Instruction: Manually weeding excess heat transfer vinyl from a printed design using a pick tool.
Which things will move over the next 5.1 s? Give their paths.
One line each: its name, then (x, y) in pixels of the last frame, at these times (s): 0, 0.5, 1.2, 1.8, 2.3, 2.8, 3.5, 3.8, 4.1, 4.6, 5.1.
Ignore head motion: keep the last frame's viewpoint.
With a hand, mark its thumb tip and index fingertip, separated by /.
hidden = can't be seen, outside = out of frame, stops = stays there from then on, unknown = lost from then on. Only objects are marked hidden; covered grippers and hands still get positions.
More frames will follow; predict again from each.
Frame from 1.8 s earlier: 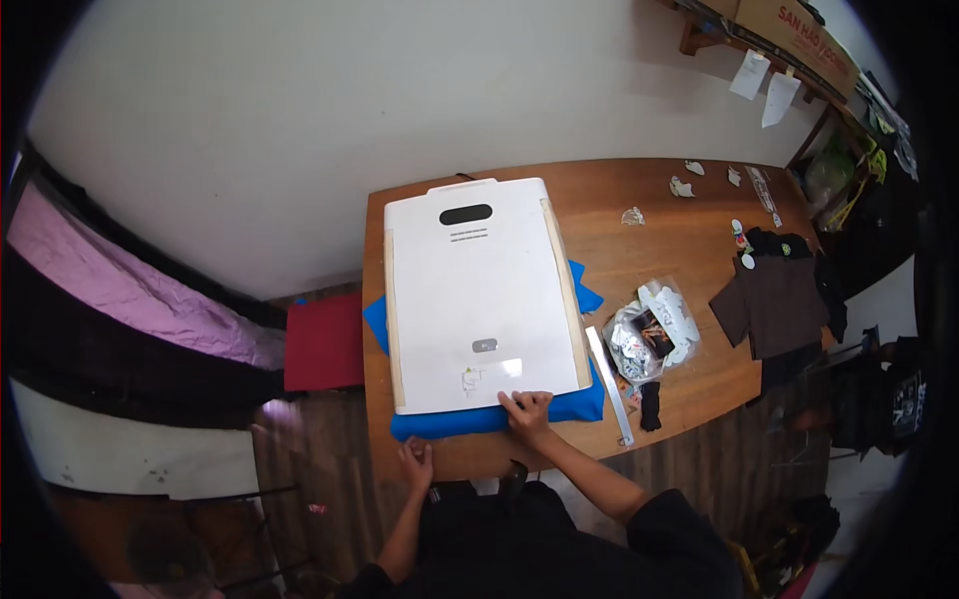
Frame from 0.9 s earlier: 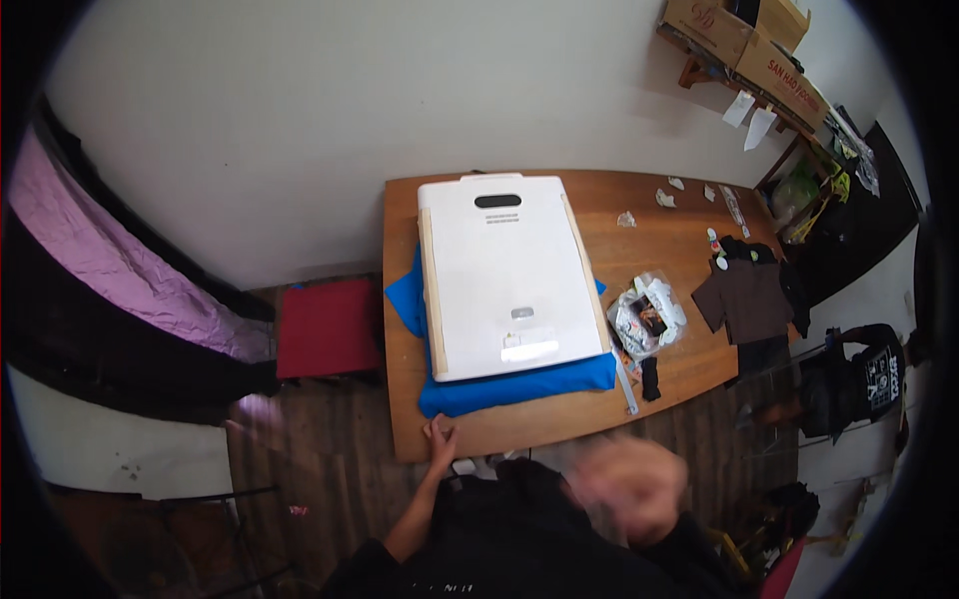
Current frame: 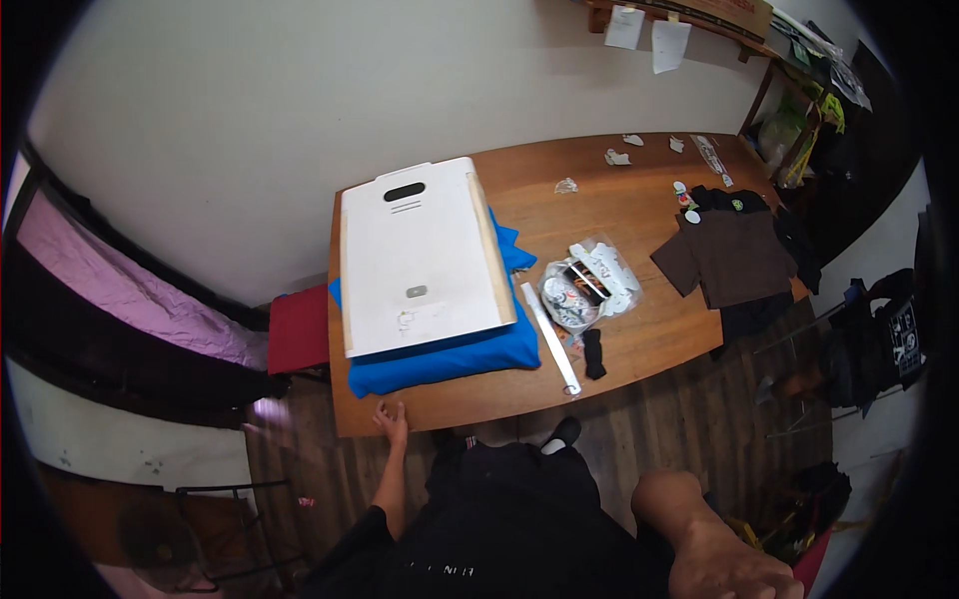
left hand: (395, 401)/(375, 397) (468, 392)/(442, 389) (503, 403)/(453, 389) (507, 401)/(484, 403) (501, 402)/(480, 405) (503, 404)/(452, 397) (506, 400)/(455, 394) (499, 401)/(451, 389) (497, 402)/(448, 393) (505, 405)/(451, 395) (500, 395)/(450, 389)

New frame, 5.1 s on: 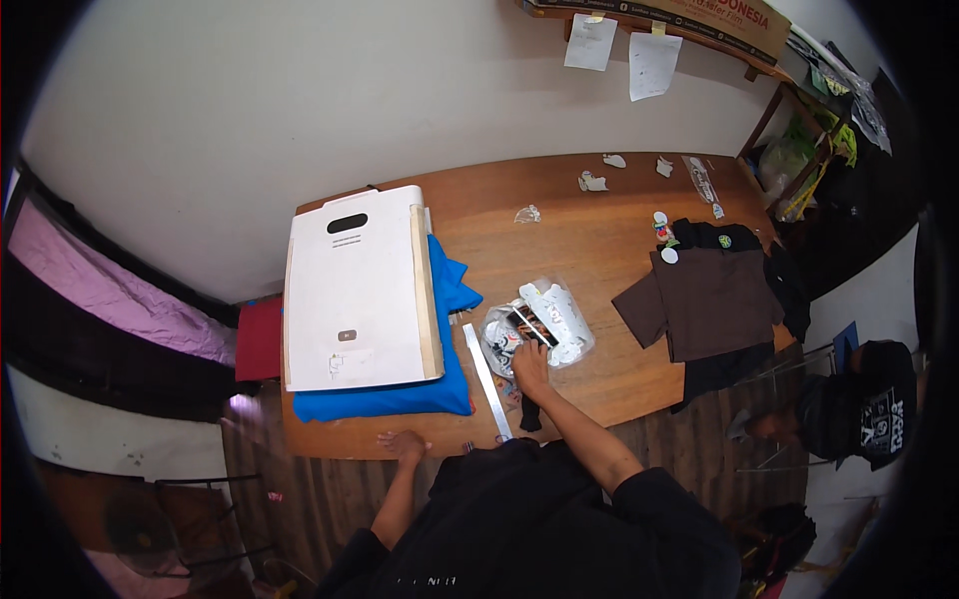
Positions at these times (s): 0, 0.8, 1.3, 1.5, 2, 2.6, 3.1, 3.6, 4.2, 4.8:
thread snips: hidden (520, 346) (559, 302) (589, 330) (591, 389) (585, 384) (593, 352) (590, 359) (586, 367) (591, 352)
green "Family Gathering" transfer sheet: (557, 319) (557, 319) (557, 319) (557, 319) (557, 319) (557, 319) (560, 318) (581, 318) (524, 375) (515, 358)
transfer sheet with dark photo print: (530, 326) (530, 326) (530, 326) (530, 326) (530, 326) (527, 323) (509, 337) stops
right hand: (515, 355)/(516, 351) (517, 349)/(515, 350) (557, 315)/(557, 313) (577, 336)/(578, 335) (578, 379)/(581, 399) (574, 381)/(571, 402) (583, 345)/(590, 347) (562, 349)/(560, 347) (575, 363)/(570, 371) (566, 355)/(562, 353)

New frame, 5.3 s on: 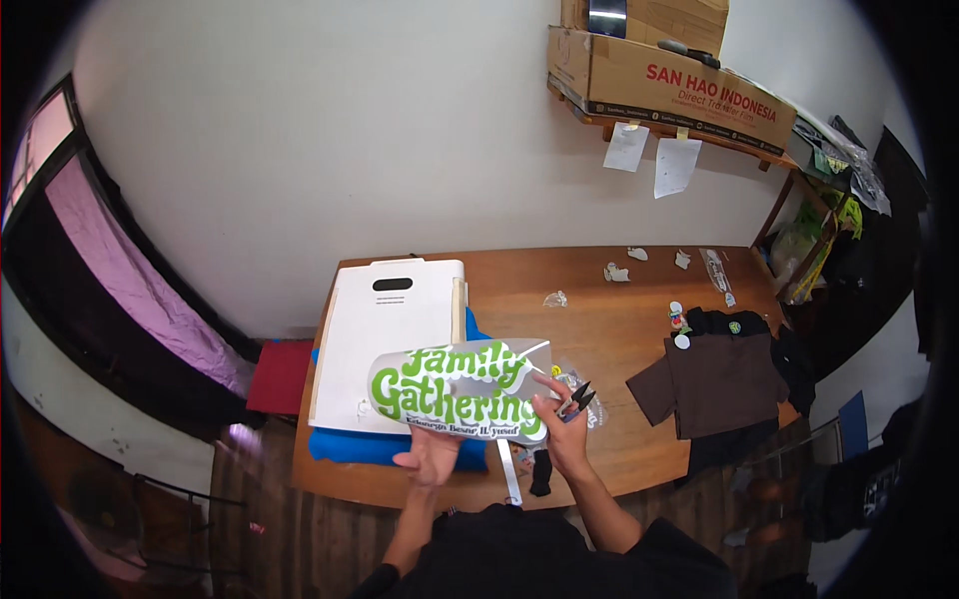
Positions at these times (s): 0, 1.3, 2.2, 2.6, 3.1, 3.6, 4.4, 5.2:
thread snips: (575, 403) (502, 422) (484, 438) (530, 450) (559, 443) (558, 441) (501, 419) (495, 408)
green "Family Gathering" transfer sheet: (457, 389) (402, 380) (393, 401) (423, 416) (456, 419) (480, 416) (427, 391) (420, 378)
left hand: (388, 464)/(417, 387) (425, 419)/(423, 398) (421, 443)/(385, 382) (451, 460)/(430, 408) (493, 459)/(450, 409) (510, 451)/(472, 404) (452, 424)/(431, 381) (436, 417)/(415, 363)
right hand: (528, 398)/(531, 377) (468, 413)/(469, 398) (485, 433)/(473, 418) (490, 443)/(494, 435) (562, 437)/(542, 427) (559, 431)/(547, 426) (502, 412)/(490, 414) (496, 406)/(480, 413)

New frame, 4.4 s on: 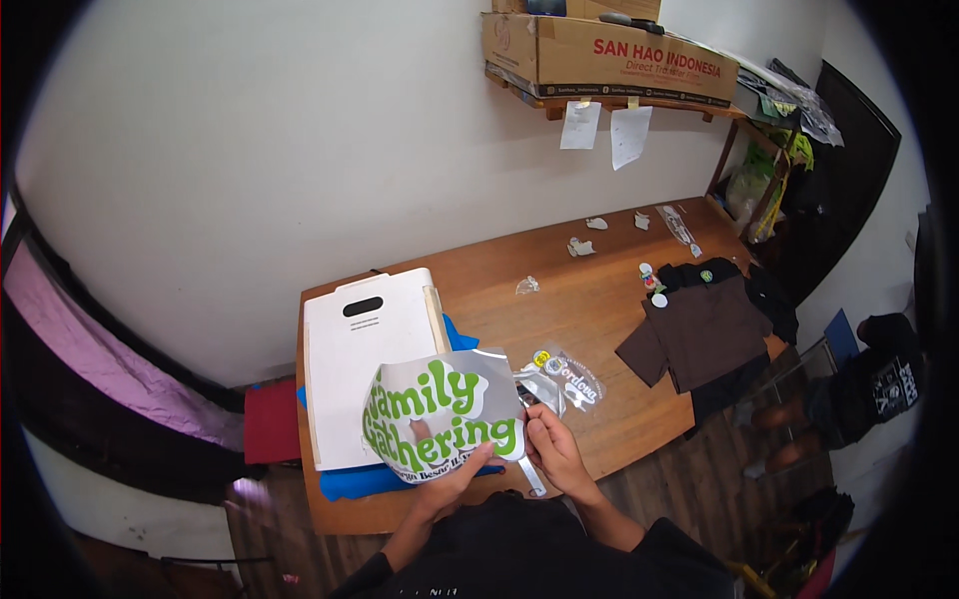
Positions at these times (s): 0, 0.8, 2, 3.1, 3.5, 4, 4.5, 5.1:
thread snips: (526, 424) (519, 415) (574, 410) (558, 422) (549, 432) (573, 416) (529, 465) (532, 439)
green "Family Gathering" transfer sheet: (444, 415) (432, 403) (447, 400) (431, 411) (424, 405) (415, 405) (443, 401) (392, 426)
left hand: (480, 442)/(446, 405) (462, 440)/(425, 391) (406, 425)/(343, 385) (397, 449)/(388, 399) (462, 447)/(446, 409) (453, 448)/(446, 412) (453, 454)/(452, 397) (449, 454)/(430, 411)
right hand: (527, 418)/(513, 422) (520, 413)/(504, 423) (536, 412)/(543, 391) (518, 418)/(530, 399) (504, 432)/(517, 411) (532, 416)/(534, 400) (509, 449)/(501, 428) (492, 437)/(496, 421)

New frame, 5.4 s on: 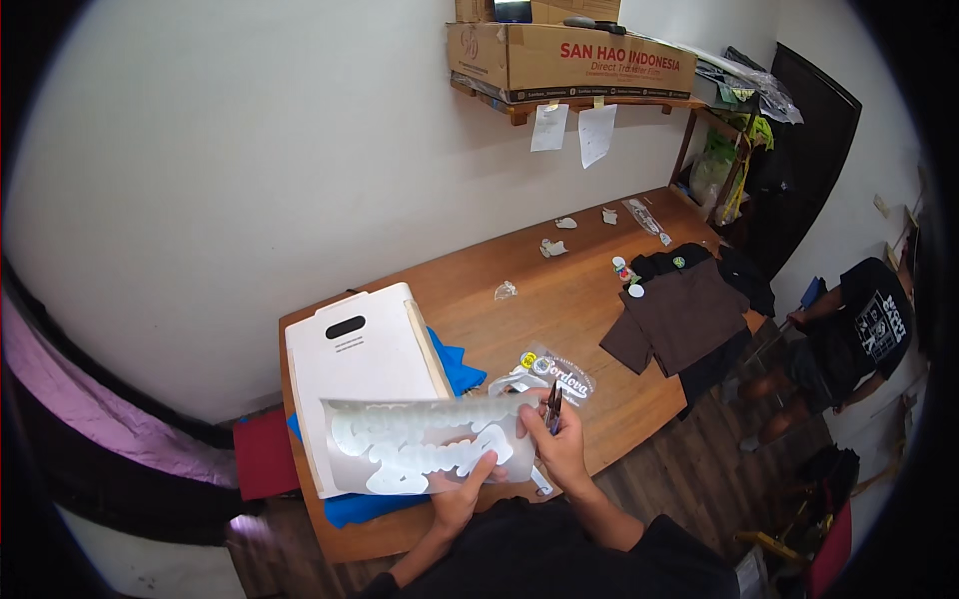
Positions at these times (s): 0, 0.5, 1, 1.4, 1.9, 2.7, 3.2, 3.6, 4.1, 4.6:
thread snips: (553, 407) (550, 421) (551, 437) (531, 455) (528, 465) (528, 462) (527, 459) (527, 460) (525, 457) (523, 453)
green "Family Gathering" transfer sheet: (429, 442) (408, 443) (423, 456) (426, 423) (457, 426) stops
right hand: (519, 408)/(518, 407) (551, 407)/(529, 404) (519, 441)/(517, 436) (534, 446)/(513, 446) (527, 458)/(508, 465) stops

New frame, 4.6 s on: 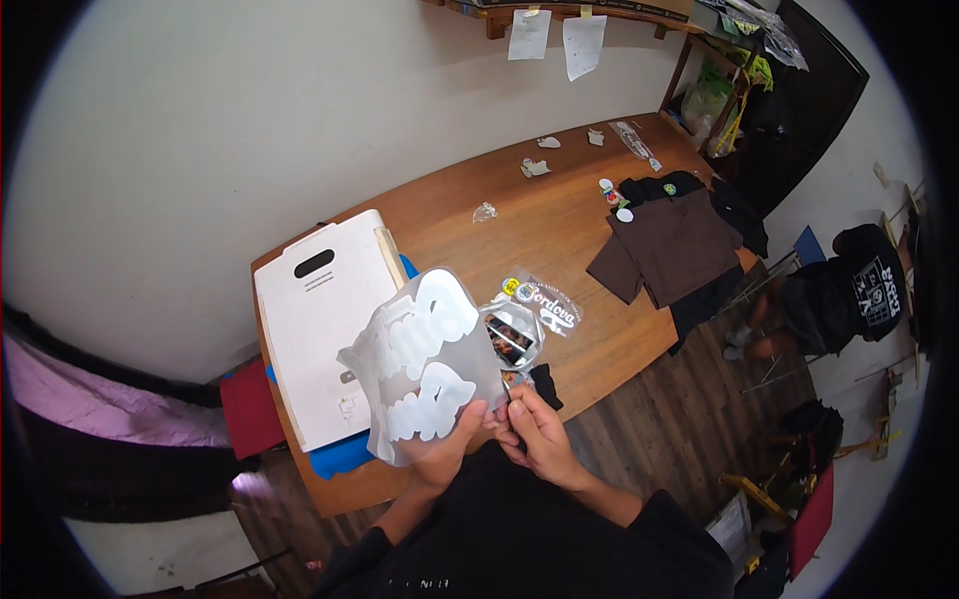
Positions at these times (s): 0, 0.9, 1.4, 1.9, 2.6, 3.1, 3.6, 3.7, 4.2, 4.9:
green "Family Gathering" transfer sheet: (421, 368) (420, 369) (421, 370) (426, 371) (434, 375) (442, 380) (428, 373) (428, 373) (422, 373) (418, 374)
left hand: (472, 404)/(451, 393) (476, 403)/(454, 387) (474, 406)/(453, 390) (474, 409)/(453, 388) (478, 411)/(456, 389) (486, 419)/(463, 393) (478, 411)/(456, 392) stops

